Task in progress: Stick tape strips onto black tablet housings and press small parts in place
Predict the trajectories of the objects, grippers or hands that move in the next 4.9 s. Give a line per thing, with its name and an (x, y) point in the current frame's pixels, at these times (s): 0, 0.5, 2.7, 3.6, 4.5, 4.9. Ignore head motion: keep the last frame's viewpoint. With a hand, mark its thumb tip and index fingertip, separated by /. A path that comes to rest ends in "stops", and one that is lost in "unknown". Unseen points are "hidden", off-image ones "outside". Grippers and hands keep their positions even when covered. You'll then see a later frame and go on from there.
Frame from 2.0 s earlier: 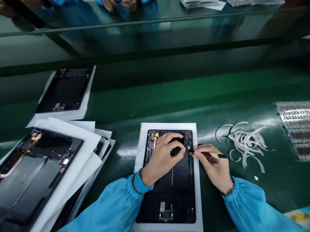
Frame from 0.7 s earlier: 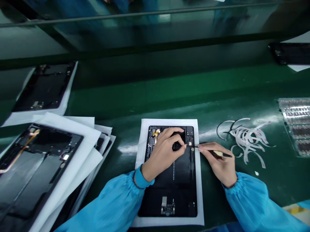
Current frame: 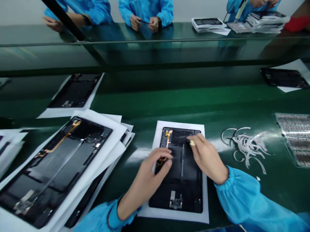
black pick tool with cream tape: (191, 142) (193, 224) (269, 150) (192, 151) (189, 151) (189, 152)
left hand: (169, 160)/(171, 160) (176, 198)/(188, 188) (180, 197)/(187, 201) (171, 214)/(178, 191) (180, 228)/(182, 203) (186, 231)/(180, 202)
right hand: (192, 144)/(187, 141) (206, 204)/(188, 203) (263, 145)/(259, 141) (181, 155)/(182, 152) (185, 150)/(180, 150) (185, 150)/(181, 150)

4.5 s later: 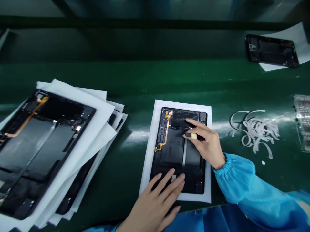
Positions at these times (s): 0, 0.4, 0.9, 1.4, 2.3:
left hand: (182, 206)/(184, 185) (189, 211)/(182, 184) (184, 192)/(183, 184) stops

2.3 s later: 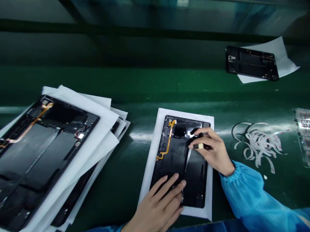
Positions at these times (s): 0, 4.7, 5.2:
bunch of white tape backing strips: (260, 142) (252, 188) (228, 189)
left hand: (184, 207)/(183, 196) (264, 199)/(264, 192) unknown
right hand: (196, 145)/(191, 146) (259, 186)/(261, 182) unknown

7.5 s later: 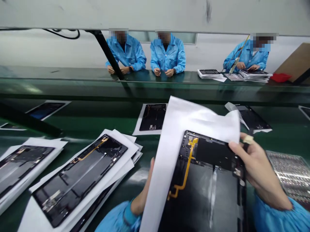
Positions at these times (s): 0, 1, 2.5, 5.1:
black pick tool with cream tape: (248, 139) (206, 168) outside outside
black tablet housing on white sheet: (203, 197) (184, 203) (184, 196) (184, 196)
left hand: (161, 165)/(163, 161) (162, 226)/(159, 204) outside (186, 213)/(194, 210)
right hand: (229, 142)/(229, 135) (200, 169)/(201, 167) outside outside

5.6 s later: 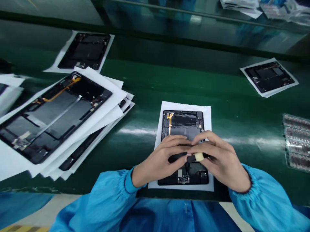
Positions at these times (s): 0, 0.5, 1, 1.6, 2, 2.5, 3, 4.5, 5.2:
black pick tool with cream tape: (198, 157) (196, 130) (192, 131) (191, 132) (191, 132) (193, 132) (191, 133) (189, 196) (222, 104)
left hand: (189, 158)/(196, 147) (187, 196)/(190, 177) (186, 196)/(189, 178) (185, 197)/(189, 179) (186, 197)/(189, 178) (186, 197)/(189, 180) (184, 194)/(190, 180) (187, 153)/(188, 130) (178, 111)/(179, 109)
right hand: (196, 150)/(185, 152) (186, 133)/(189, 134) (186, 132)/(186, 133) (186, 132)/(186, 133) (187, 131)/(185, 133) (188, 132)/(188, 133) (189, 132)/(186, 133) (193, 187)/(181, 172) (219, 103)/(217, 106)

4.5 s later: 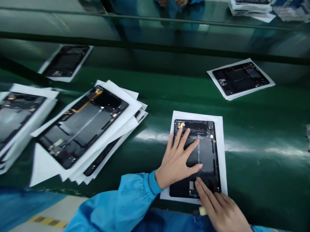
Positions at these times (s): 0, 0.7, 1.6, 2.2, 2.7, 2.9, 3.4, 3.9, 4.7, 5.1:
black pick tool with cream tape: (201, 211) (234, 114) (234, 78) (127, 133) (219, 145) (232, 134) (235, 139) (235, 139) (237, 139) (233, 140)
black tablet housing on white sheet: (241, 79) (241, 79) (223, 68) (102, 112) (93, 121) stops
left hand: (198, 164)/(199, 140) (190, 122)/(190, 120) (167, 141)/(170, 135) (58, 124)/(56, 119) unknown
right hand: (205, 202)/(193, 184) (232, 114)/(229, 116) (221, 71)/(220, 74) (117, 139)/(135, 143) (213, 142)/(206, 147) (221, 131)/(212, 136) (221, 137)/(222, 139) (221, 137)/(221, 139) (223, 136)/(223, 138) (218, 138)/(218, 139)

